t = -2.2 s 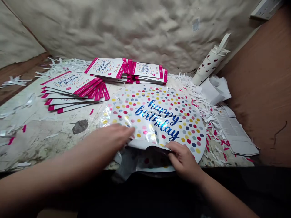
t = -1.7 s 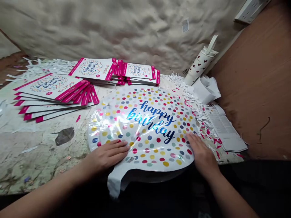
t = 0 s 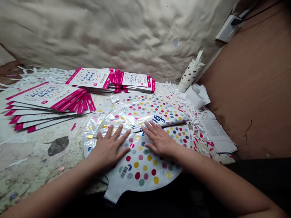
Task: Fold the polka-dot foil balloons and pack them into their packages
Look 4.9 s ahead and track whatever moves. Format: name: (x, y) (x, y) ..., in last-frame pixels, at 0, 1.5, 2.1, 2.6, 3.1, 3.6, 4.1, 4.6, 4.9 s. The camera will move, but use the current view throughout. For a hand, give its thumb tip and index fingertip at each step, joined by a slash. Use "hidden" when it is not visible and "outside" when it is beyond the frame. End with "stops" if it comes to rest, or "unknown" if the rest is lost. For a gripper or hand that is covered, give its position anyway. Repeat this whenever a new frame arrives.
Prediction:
polka-dot happy birthday foil balloon: (143, 118) (120, 114) (194, 67) (142, 145) (142, 144) (144, 141) (144, 131) (145, 131) (165, 113)
left hand: (128, 147)/(130, 131) (94, 139)/(100, 137) (119, 154)/(115, 131) (112, 121)/(114, 125) (132, 99)/(128, 112) (136, 108)/(140, 113) (118, 119)/(122, 117) (126, 150)/(134, 147) (155, 136)/(158, 133)
right hand: (142, 147)/(139, 129) (118, 139)/(112, 130) (204, 67)/(208, 67) (158, 165)/(149, 162) (156, 164)/(149, 162) (160, 163)/(152, 161) (141, 165)/(140, 157) (147, 149)/(141, 149) (183, 112)/(184, 114)

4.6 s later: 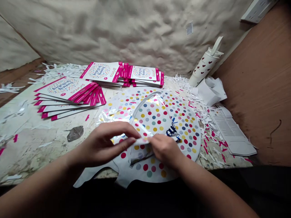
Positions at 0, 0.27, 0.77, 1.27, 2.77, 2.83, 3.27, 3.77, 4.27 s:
polka-dot happy birthday foil balloon: (152, 124) (174, 107) (159, 116) (163, 114) (147, 143) (148, 144) (145, 143) (145, 129) (143, 128)
left hand: (133, 141)/(141, 139) (162, 131)/(166, 128) (177, 133)/(178, 125) (164, 139)/(164, 131) (162, 132)/(169, 126) (163, 133)/(171, 126) (129, 134)/(128, 118) (124, 121)/(132, 118) (147, 159)/(146, 139)
right hand: (154, 142)/(148, 142) (195, 107)/(195, 109) (199, 108)/(201, 109) (166, 135)/(155, 126) (166, 150)/(158, 149) (169, 152)/(160, 151) (175, 155)/(164, 155) (170, 128)/(172, 136) (161, 139)/(154, 130)

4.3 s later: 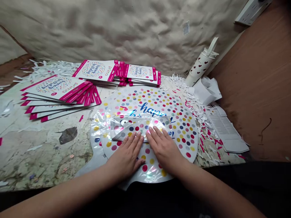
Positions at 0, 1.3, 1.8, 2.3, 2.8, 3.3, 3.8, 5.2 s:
polka-dot happy birthday foil balloon: (140, 129) (152, 135) (147, 130) (153, 138) (162, 151) (155, 148) (176, 131) (178, 136)
pink and white balloon package: hidden hidden hidden hidden (237, 118) (152, 123) (144, 144) (144, 151)
left hand: (144, 160)/(143, 140) (140, 145)/(142, 147) (140, 128)/(137, 132) unknown
right hand: (158, 140)/(151, 130) (161, 142)/(159, 144) (147, 136)/(146, 123) (192, 119)/(197, 110) (247, 130)/(241, 126) (169, 148)/(157, 138) (181, 131)/(181, 129) (181, 136)/(179, 134)

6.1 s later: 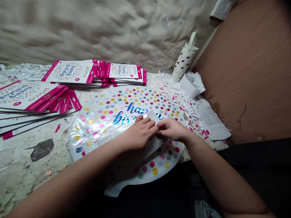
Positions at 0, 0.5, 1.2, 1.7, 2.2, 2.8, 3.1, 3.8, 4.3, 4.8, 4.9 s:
pink and white balloon package: (132, 145) (151, 106) (149, 149) (153, 159) (152, 159) (141, 135) (134, 139) (133, 129) (131, 125) (133, 125) (137, 126)
left hand: (152, 135)/(153, 135) (129, 122)/(120, 92) (129, 140)/(127, 147) (134, 147)/(132, 158) (135, 147)/(134, 158) (124, 144)/(127, 151) (108, 148)/(111, 134) (124, 147)/(122, 147) (123, 149)/(124, 154) (119, 146)/(121, 153) (120, 146)/(122, 154)
right hand: (158, 133)/(158, 134) (160, 122)/(157, 112) (150, 119)/(146, 120) (139, 138)/(135, 141) (142, 141)/(137, 144) (164, 133)/(165, 114) (146, 140)/(135, 133) (144, 145)/(141, 142) (135, 149)/(128, 141) (127, 154)/(121, 144) (128, 149)/(120, 147)

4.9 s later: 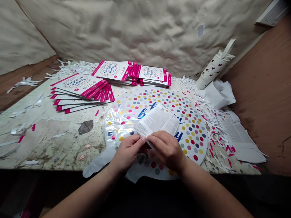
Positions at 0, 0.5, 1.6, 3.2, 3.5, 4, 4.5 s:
polka-dot happy birthday foil balloon: (161, 126) (161, 126) (160, 125) (161, 113) (159, 108) stops
pink and white balloon package: (157, 124) (185, 131) (110, 70) stops
left hand: (146, 137)/(147, 144) (151, 142)/(154, 111) (148, 168)/(150, 172) unknown
right hand: (154, 141)/(147, 137) (192, 137)/(195, 121) (174, 166)/(169, 169) (199, 125)/(197, 125) (190, 111)/(193, 115) (169, 127)/(166, 114) (180, 140)/(177, 136)

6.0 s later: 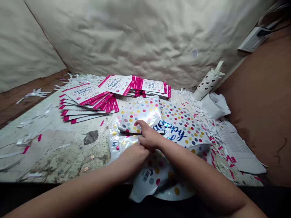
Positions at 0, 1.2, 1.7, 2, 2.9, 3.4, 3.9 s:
polka-dot happy birthday foil balloon: (143, 116) (163, 149) (159, 146) (155, 138) (161, 145) (162, 160) (164, 138)
left hand: (141, 150)/(144, 149) (150, 129)/(156, 125) (167, 145)/(170, 133) (136, 125)/(139, 117) (151, 153)/(155, 141) (149, 167)/(162, 157) (157, 140)/(150, 143)
right hand: (141, 138)/(134, 124) (180, 170)/(172, 166) (184, 167)/(176, 165) (178, 138)/(178, 145) (176, 169)/(168, 163) (176, 169)/(166, 165) (173, 133)/(172, 134)

